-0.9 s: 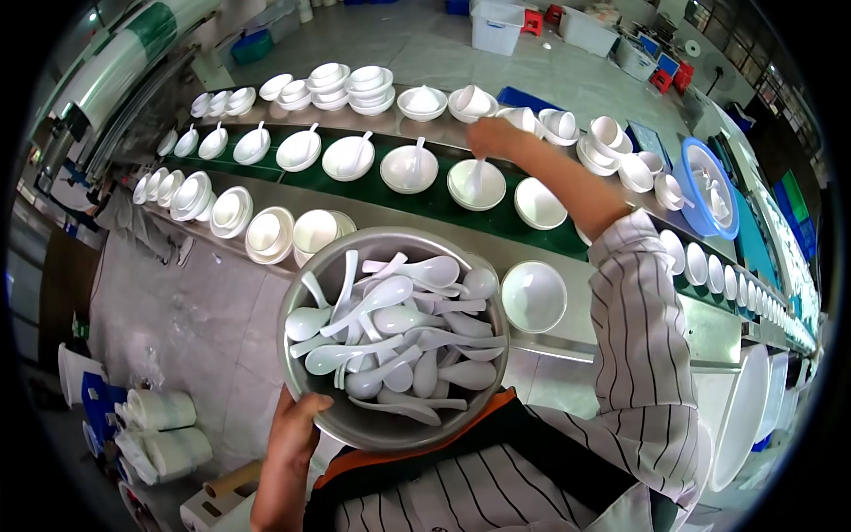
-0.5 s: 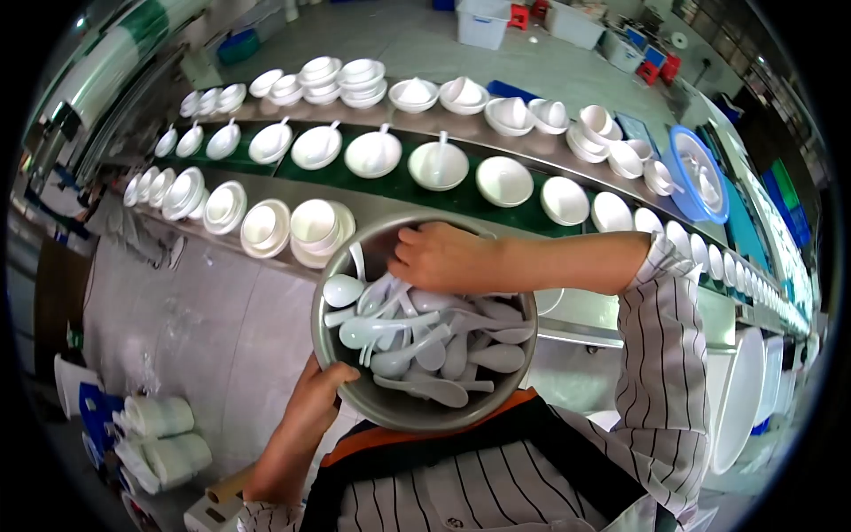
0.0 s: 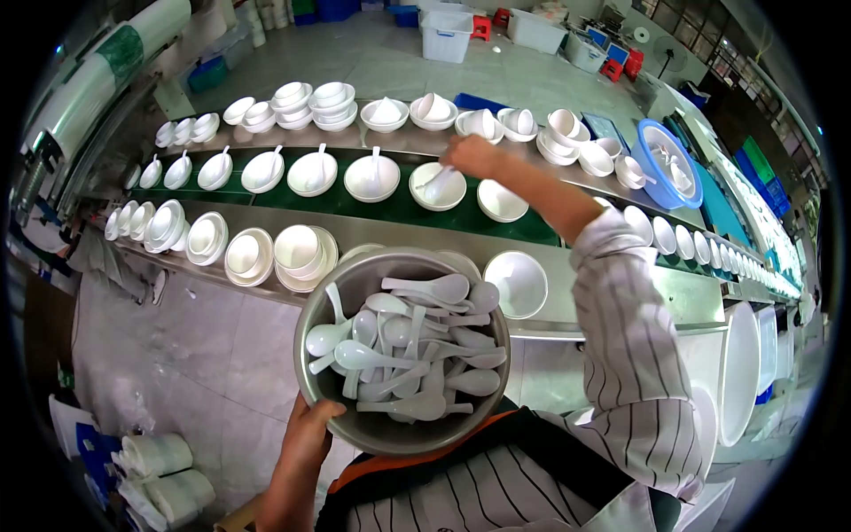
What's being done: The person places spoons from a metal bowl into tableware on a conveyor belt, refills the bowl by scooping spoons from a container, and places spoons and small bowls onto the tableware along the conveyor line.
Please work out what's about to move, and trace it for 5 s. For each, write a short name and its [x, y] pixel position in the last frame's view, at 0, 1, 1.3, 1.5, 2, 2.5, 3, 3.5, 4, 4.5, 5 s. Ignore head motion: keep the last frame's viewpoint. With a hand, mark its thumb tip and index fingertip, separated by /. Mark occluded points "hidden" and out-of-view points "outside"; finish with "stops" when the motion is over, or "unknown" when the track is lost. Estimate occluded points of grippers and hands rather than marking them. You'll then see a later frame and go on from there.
metal bowl of spoons: [400, 351] [587, 322] [588, 317] [595, 312] stops
white ceramic spoon: [435, 184] [555, 166] [555, 166] [555, 166] [555, 166] [555, 166] [555, 166] [555, 166] [555, 166] [555, 166] hidden
white ceramic spoon: hidden [723, 221] [613, 189] [625, 185] stops
white ceramic spoon: hidden hidden hidden [514, 162] [560, 176] stops
white ceramic spoon: hidden hidden hidden hidden [632, 230] [598, 189] stops
white ceramic spoon: hidden hidden hidden hidden [640, 256] [626, 217] [657, 206] stops
white ceramic spoon: hidden hidden hidden hidden hidden hidden [660, 205] [638, 185] stops
white ceramic spoon: hidden hidden hidden hidden hidden hidden [670, 271] [636, 217] stops
white ceramic spoon: hidden hidden hidden hidden hidden hidden hidden hidden [703, 240] [695, 218] [695, 218]
white ceramic spoon: hidden hidden hidden hidden hidden hidden hidden hidden [624, 273] [538, 198] [572, 193]
left hand: [339, 408]/[334, 371] [590, 342]/[581, 330] [590, 332]/[570, 297] [599, 308]/[603, 281] [606, 242]/[602, 227] [608, 235]/[600, 226] [589, 201]/[584, 199] [617, 235]/[615, 228] [601, 278]/[603, 274] [530, 188]/[527, 185] [606, 285]/[623, 275]
right hand: [455, 167]/[451, 162] [625, 218]/[614, 206] [482, 187]/[481, 185] [485, 175]/[488, 173] [610, 289]/[611, 275] [614, 210]/[609, 207] [661, 288]/[655, 275] [631, 230]/[629, 214] [680, 238]/[675, 237] [638, 274]/[630, 259] [644, 202]/[645, 201]

